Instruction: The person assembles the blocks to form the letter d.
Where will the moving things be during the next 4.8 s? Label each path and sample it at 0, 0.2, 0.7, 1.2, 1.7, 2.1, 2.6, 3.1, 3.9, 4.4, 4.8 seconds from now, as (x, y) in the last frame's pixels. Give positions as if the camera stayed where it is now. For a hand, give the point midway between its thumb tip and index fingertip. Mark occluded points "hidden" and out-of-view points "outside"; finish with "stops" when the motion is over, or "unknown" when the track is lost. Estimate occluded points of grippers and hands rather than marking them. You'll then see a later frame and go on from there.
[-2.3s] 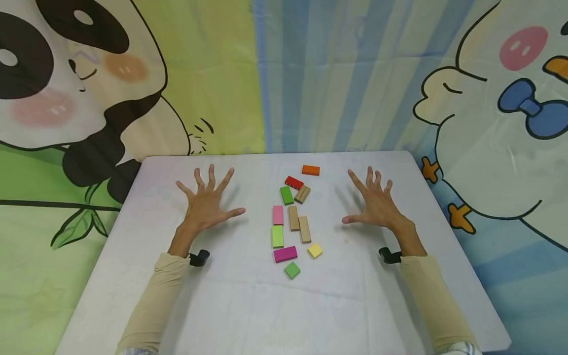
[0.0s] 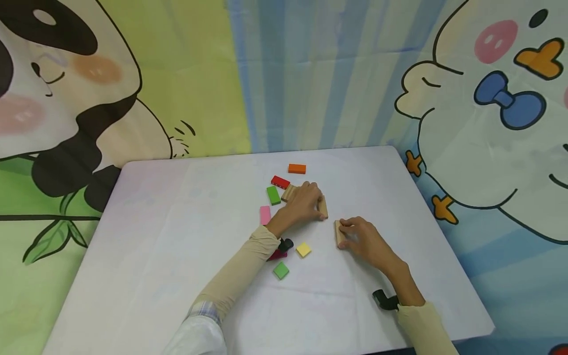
striped wooden block: (289, 192) (289, 192) (289, 192) (289, 192) (289, 192) (289, 192) (291, 193) (294, 194) (314, 187) (327, 188) (327, 188)
left hand: (321, 211) (322, 209) (329, 208) (329, 210) (329, 208) (328, 202) (291, 190) (291, 193) (312, 185) (324, 184) (324, 186)
right hand: (339, 237) (337, 241) (333, 240) (331, 236) (331, 236) (331, 226) stops

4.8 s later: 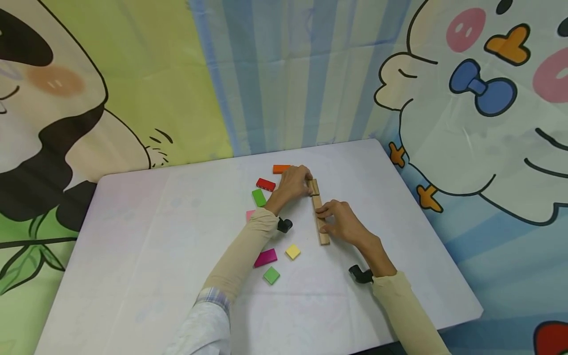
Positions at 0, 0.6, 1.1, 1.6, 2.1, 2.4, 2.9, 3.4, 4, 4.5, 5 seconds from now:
orange block: (280, 169) (284, 168) (287, 168) (299, 167) (306, 168) (309, 170) stops
red block: (265, 184) (265, 184) (265, 184) (265, 184) (265, 184) (265, 184) (265, 184) (265, 184) (270, 185) (277, 184) (281, 185)
left hand: (310, 185) (300, 174) (280, 166) (296, 166) (303, 165) (307, 167) (308, 170) (308, 169) (266, 185) (272, 186) (278, 190)

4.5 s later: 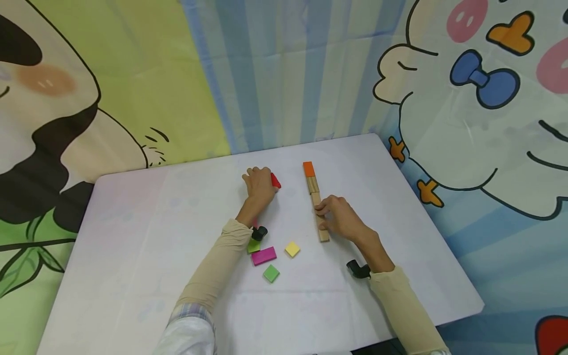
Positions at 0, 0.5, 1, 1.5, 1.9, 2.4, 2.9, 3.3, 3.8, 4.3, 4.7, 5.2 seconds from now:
red block: (275, 181) (280, 182) (289, 189) (296, 191) stops
green rectangular block: (255, 193) (255, 193) (255, 193) (255, 193) (255, 193) (255, 193) (255, 193) (257, 194) (258, 195) (269, 197) (275, 199) (278, 199)
left hand: (271, 184) (277, 187) (281, 188) (288, 190) (291, 191) (293, 191) (287, 190) (268, 188) (262, 194) (269, 196) (274, 200) (278, 200)

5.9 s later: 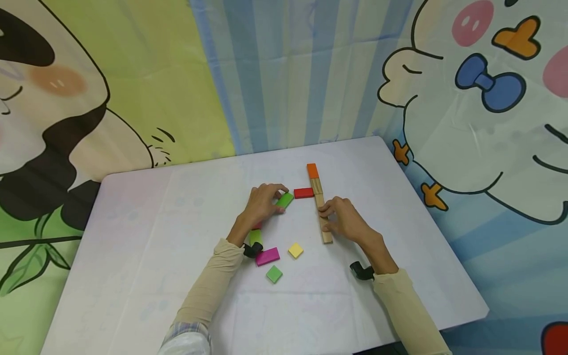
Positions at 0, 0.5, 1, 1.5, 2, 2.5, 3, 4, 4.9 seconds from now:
light pink block: hidden hidden (254, 218) (256, 216) (269, 221) (275, 221) stops
yellow square block: (296, 250) (296, 250) (296, 250) (296, 250) (296, 250) (296, 250) (296, 250) (296, 250) (261, 283)
left hand: (284, 202) (285, 201) (260, 211) (257, 214) (269, 220) (275, 221) (276, 220) (286, 240) (267, 285)

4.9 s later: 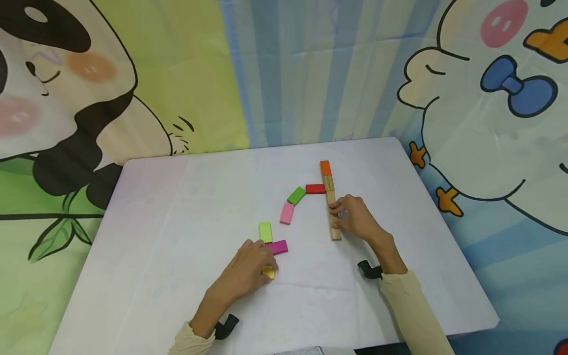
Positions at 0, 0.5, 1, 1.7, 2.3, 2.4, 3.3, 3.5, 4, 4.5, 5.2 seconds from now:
magenta block: (277, 248) (281, 247) (284, 247) (288, 251) (289, 243) (289, 242) (292, 235) (293, 235) stops
left hand: (274, 275) (272, 254) (274, 253) (285, 252) (283, 247) (283, 247) (284, 240) (284, 240) (284, 239) (270, 232) (264, 236)

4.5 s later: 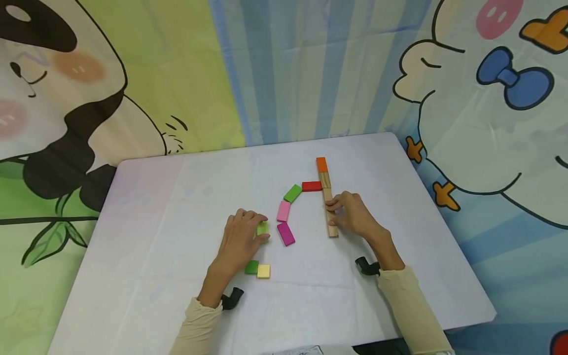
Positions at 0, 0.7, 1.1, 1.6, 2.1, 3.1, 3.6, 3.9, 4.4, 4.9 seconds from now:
lime green block: (263, 229) (264, 231) (296, 247) (306, 258) (313, 253) (311, 247) stops
left hand: (266, 231) (261, 235) (293, 249) (303, 254) (305, 253) (301, 249) (299, 248) (298, 248) (298, 247) (285, 237)

